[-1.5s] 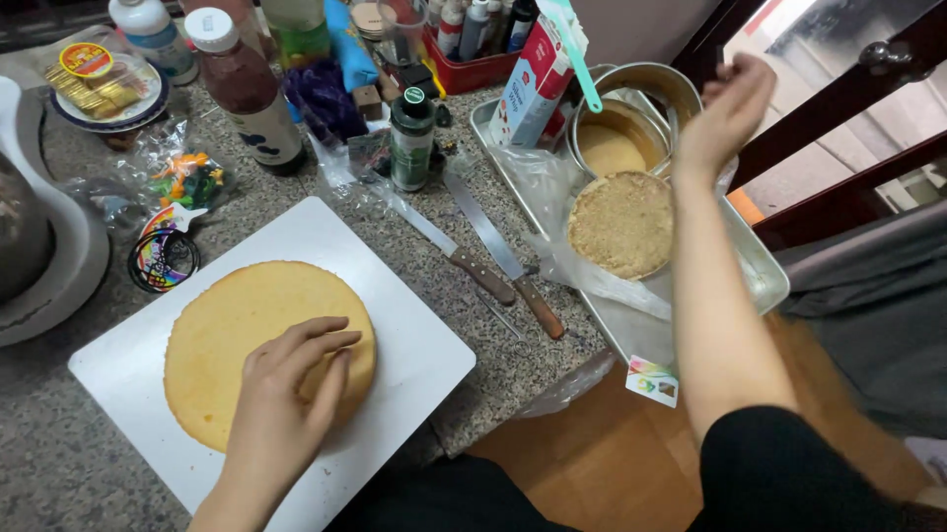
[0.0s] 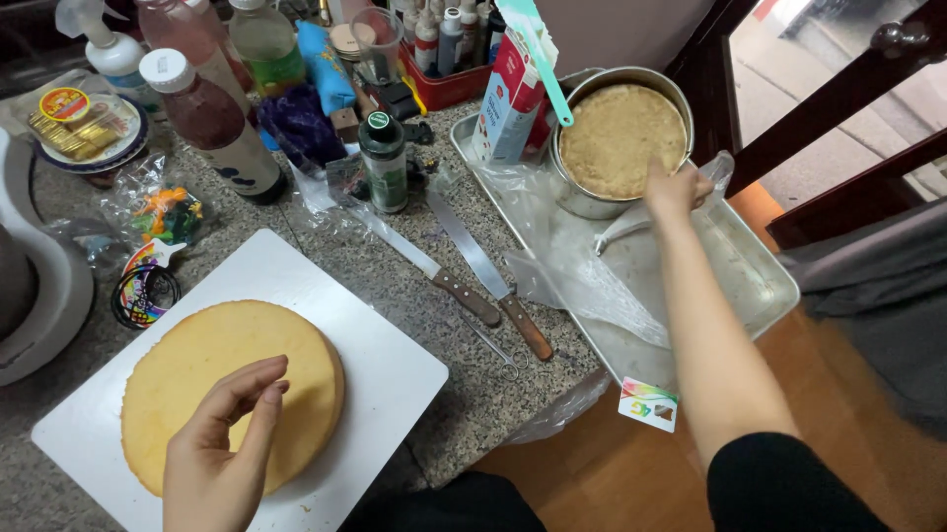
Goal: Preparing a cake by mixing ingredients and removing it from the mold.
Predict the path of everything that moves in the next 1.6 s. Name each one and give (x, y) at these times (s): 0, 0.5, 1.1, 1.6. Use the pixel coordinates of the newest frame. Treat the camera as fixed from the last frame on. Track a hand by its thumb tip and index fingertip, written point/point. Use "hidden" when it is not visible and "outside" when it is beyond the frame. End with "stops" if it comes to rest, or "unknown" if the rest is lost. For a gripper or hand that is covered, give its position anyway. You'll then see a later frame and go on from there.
round yellow sponge cake: (231, 396) (231, 396) (193, 412) outside
thin brown cake layer: (623, 140) (596, 163) stops
left hand: (275, 395)/(281, 372) (161, 442)/(154, 418) (172, 433)/(108, 402) outside/(43, 491)
right hand: (652, 158)/(671, 166) (424, 311)/(423, 292) (253, 359)/(270, 341) outside

